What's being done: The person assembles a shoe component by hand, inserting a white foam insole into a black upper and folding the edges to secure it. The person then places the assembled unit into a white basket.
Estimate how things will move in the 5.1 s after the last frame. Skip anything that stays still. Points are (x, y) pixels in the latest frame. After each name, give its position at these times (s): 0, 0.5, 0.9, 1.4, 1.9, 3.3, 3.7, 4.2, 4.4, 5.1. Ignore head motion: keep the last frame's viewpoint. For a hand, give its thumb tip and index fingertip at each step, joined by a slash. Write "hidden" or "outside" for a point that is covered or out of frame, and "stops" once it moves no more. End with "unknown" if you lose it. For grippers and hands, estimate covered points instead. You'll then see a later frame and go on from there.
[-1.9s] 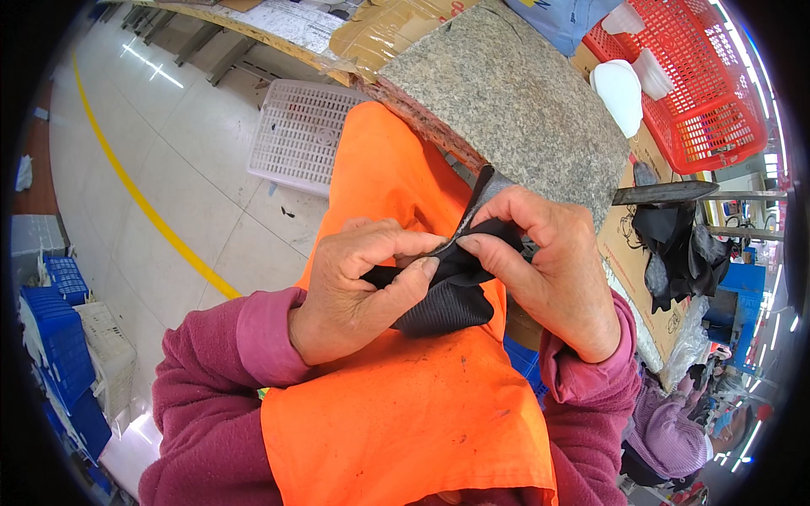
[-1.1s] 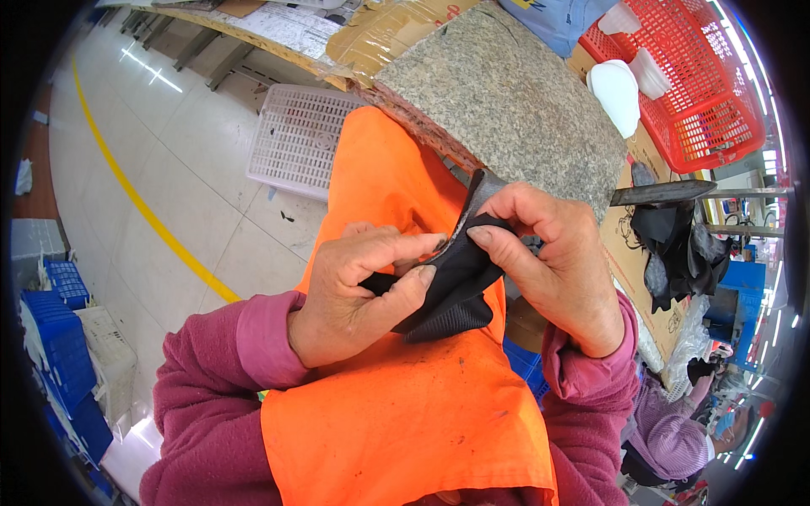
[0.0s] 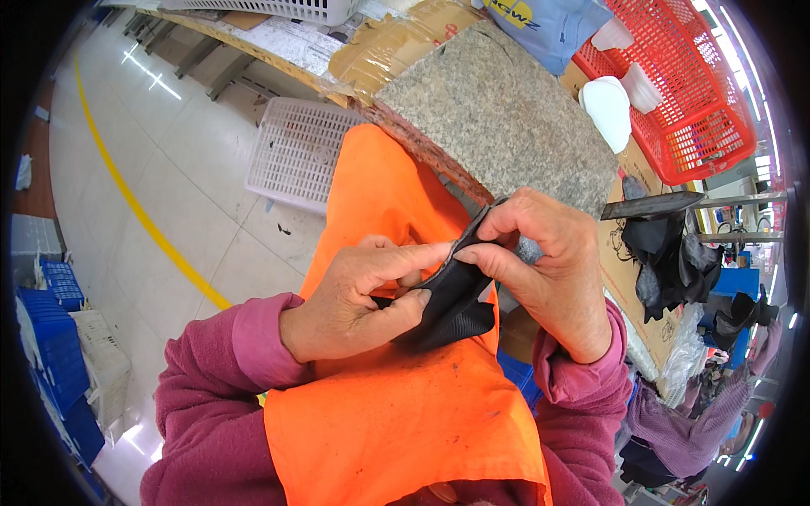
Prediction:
black shoe upper: (456, 291) (450, 291) (454, 261) (444, 266) (451, 277) (468, 289) (460, 290) (443, 281) (440, 286) (427, 308)
left hand: (418, 298)/(455, 246) (413, 291)/(444, 254) (430, 259)/(440, 244) (416, 245)/(420, 245) (427, 263)/(427, 258) (448, 268)/(468, 248) (438, 280)/(451, 260) (433, 262)/(427, 265) (434, 272)/(433, 257) (413, 284)/(419, 280)
right hand: (473, 254)/(491, 237) (471, 253)/(475, 233) (473, 228)/(477, 230) (474, 228)/(477, 231) (452, 249)/(450, 206) (494, 280)/(501, 262) (492, 280)/(497, 259) (485, 281)/(486, 264) (489, 278)/(486, 260) (483, 300)/(476, 277)

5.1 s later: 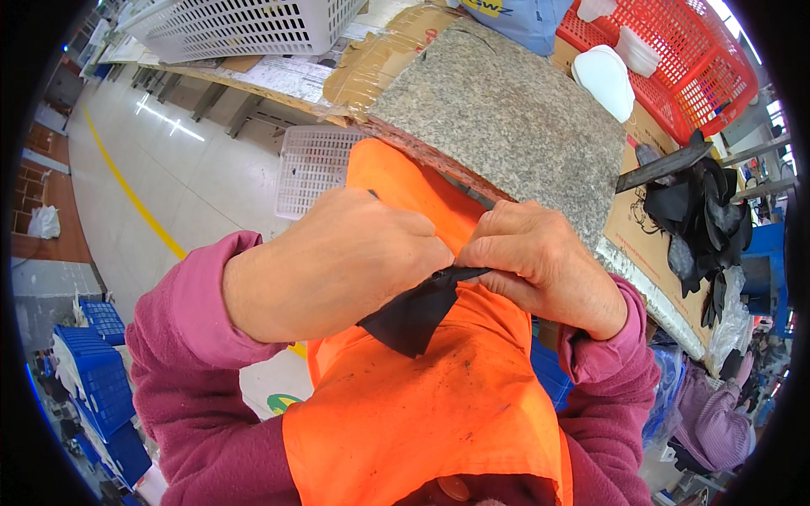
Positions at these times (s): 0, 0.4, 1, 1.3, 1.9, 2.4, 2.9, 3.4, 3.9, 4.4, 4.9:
black shoe upper: (421, 297) (420, 298) (429, 298) (429, 294) (438, 262) (418, 297) (410, 301) (401, 265) (387, 276) (392, 275) (392, 269)
left hand: (404, 275)/(408, 270) (426, 261)/(429, 249) (423, 272)/(421, 254) (429, 272)/(424, 262) (421, 259)/(415, 253) (420, 261)/(413, 255) (417, 280)/(407, 270) (342, 141)/(349, 150) (403, 242)/(395, 236) (409, 235)/(395, 247) (397, 198)/(395, 247)
right hand: (481, 286)/(468, 263) (474, 278)/(470, 256) (474, 274)/(476, 258) (474, 273)/(475, 259) (468, 270)/(472, 248) (457, 263)/(464, 250) (466, 266)/(466, 257) (480, 266)/(478, 259) (469, 267)/(474, 257) (463, 264)/(468, 258) (467, 260)/(473, 256)

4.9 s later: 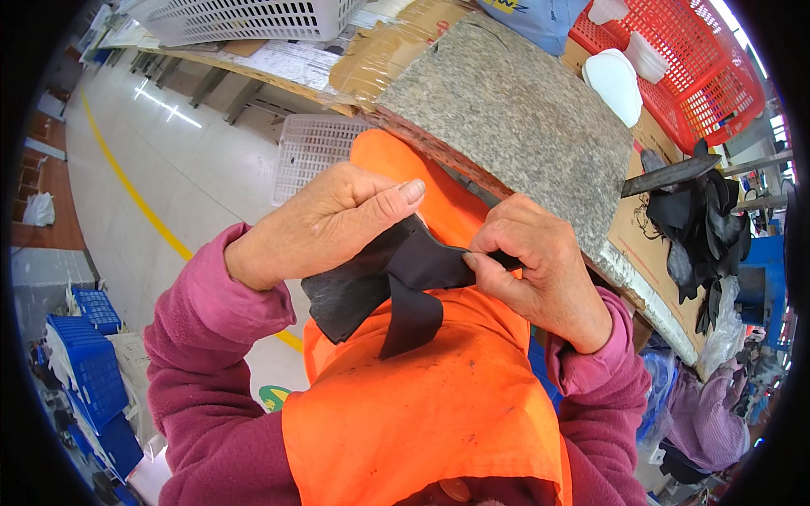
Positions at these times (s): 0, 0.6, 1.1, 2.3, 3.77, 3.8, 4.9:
black shoe upper: (402, 268) (405, 263) (409, 264) (402, 255) (448, 279) (447, 278) (442, 269)
left hand: (411, 194)/(405, 245) (417, 193)/(410, 236) (413, 237)/(426, 208) (401, 219)/(423, 170) (439, 242)/(445, 195) (433, 240)/(446, 197) (411, 242)/(448, 201)
right hand: (479, 261)/(486, 257) (479, 257)/(489, 255) (479, 253)/(491, 252) (475, 249)/(485, 244) (480, 260)/(478, 242) (477, 263)/(476, 246) (469, 271)/(477, 268)

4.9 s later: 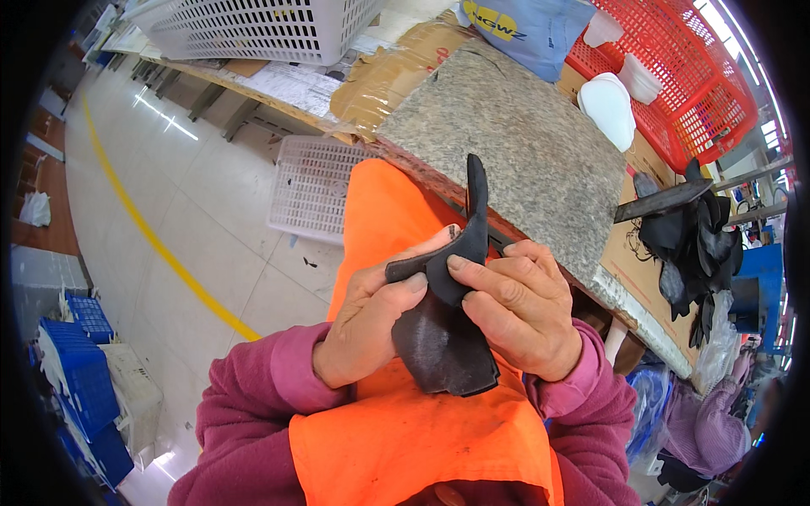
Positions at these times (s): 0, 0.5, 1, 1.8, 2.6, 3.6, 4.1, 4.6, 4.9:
black shoe upper: (443, 304) (444, 307) (443, 309) (450, 296) (432, 301) (407, 255) (380, 246) (370, 271) (368, 273)
left hand: (414, 278)/(448, 237) (414, 285)/(453, 242) (420, 273)/(459, 251) (447, 267)/(466, 208) (454, 266)/(454, 233) (293, 170)/(343, 179) (340, 257)/(327, 255) (339, 224)/(336, 231) (345, 239)/(356, 239)
right hand: (468, 304)/(476, 303) (470, 301)/(480, 306) (459, 309)/(468, 307) (497, 249)/(497, 215) (500, 248)/(504, 235) (464, 230)/(467, 233) (431, 239)/(432, 248) (412, 270)/(415, 267) (416, 296)/(388, 268)

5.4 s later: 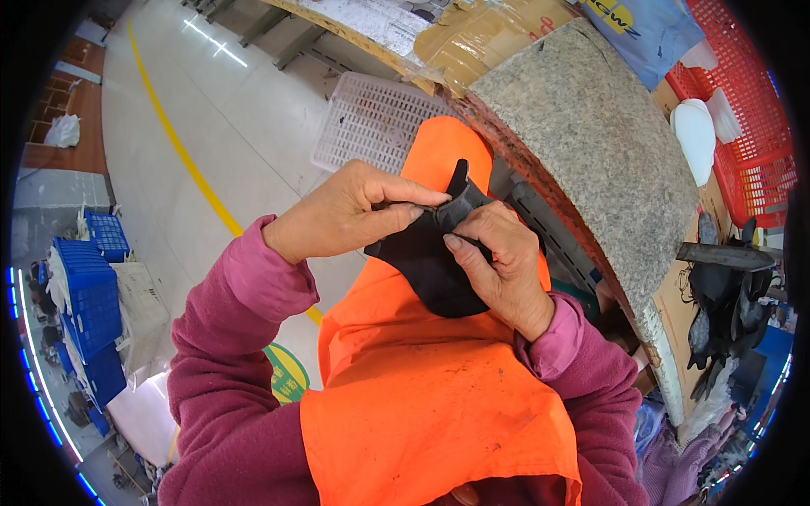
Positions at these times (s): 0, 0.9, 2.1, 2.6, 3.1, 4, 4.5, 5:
black shoe upper: (437, 250) (431, 254) (443, 248) (448, 247) (449, 249) (454, 256) stops
left hand: (406, 215)/(441, 202) (399, 233)/(437, 216) (426, 225)/(423, 222) (434, 228)/(453, 199) (439, 208)/(457, 200) (441, 223)/(464, 214) (447, 226)/(461, 220) (445, 223)/(459, 222)
right hand: (447, 244)/(456, 238) (439, 230)/(448, 231) (454, 224)/(466, 223) (461, 217)/(465, 214) (462, 220)/(462, 216) (469, 225)/(474, 222) (474, 226)/(479, 223) (473, 223)/(481, 221)

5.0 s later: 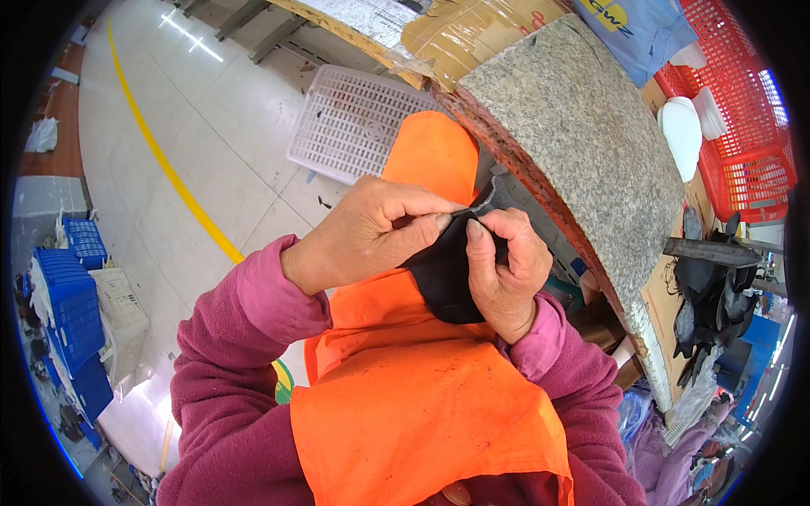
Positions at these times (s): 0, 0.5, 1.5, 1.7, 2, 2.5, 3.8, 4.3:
black shoe upper: (448, 258) (452, 268) (452, 270) (452, 272) (447, 275) (445, 278) (426, 285) (427, 286)
left hand: (437, 225)/(451, 223) (438, 241)/(448, 234) (410, 231)/(409, 168) (390, 218)/(413, 183) (389, 210)/(416, 197) (394, 202)/(420, 188) (418, 220)/(410, 203) (422, 217)/(404, 218)
right hand: (465, 224)/(476, 223) (464, 227)/(475, 225) (494, 194)/(486, 196) (497, 195)/(490, 201) (491, 202)/(486, 208) (495, 198)/(488, 203) (473, 206)/(463, 205) (474, 206)/(467, 206)

